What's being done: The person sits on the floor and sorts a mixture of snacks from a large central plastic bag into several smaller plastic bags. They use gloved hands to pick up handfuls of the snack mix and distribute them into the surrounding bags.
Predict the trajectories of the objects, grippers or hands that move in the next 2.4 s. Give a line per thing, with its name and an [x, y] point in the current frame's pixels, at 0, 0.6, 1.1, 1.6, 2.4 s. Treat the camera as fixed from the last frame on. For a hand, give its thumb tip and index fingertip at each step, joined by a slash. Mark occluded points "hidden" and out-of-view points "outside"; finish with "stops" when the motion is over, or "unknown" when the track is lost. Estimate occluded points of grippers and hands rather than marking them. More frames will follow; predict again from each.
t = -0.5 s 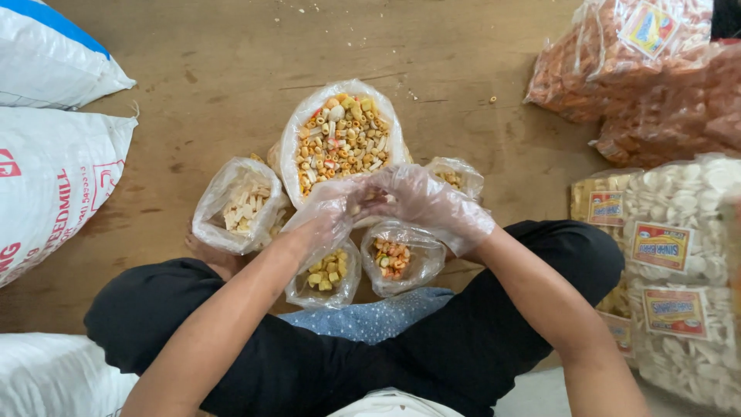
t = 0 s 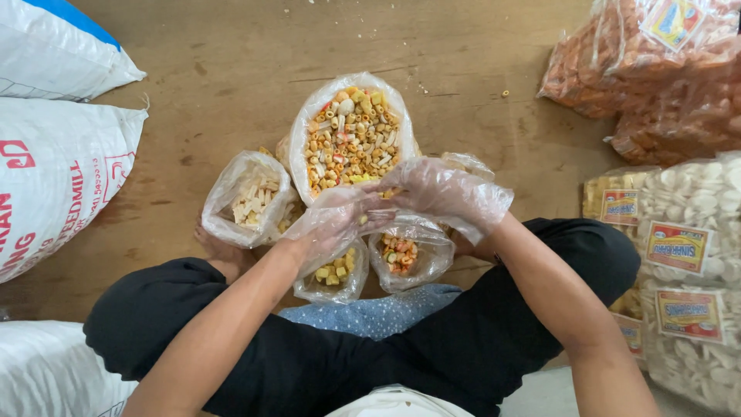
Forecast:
left hand: [376, 208]/[385, 198] [361, 191]/[368, 178] [360, 180]/[372, 175] [340, 172]/[352, 180] [358, 189]/[367, 181]
right hand: [382, 197]/[385, 192] [431, 182]/[424, 173] [349, 204]/[341, 182] [404, 170]/[395, 156] [426, 175]/[422, 161]

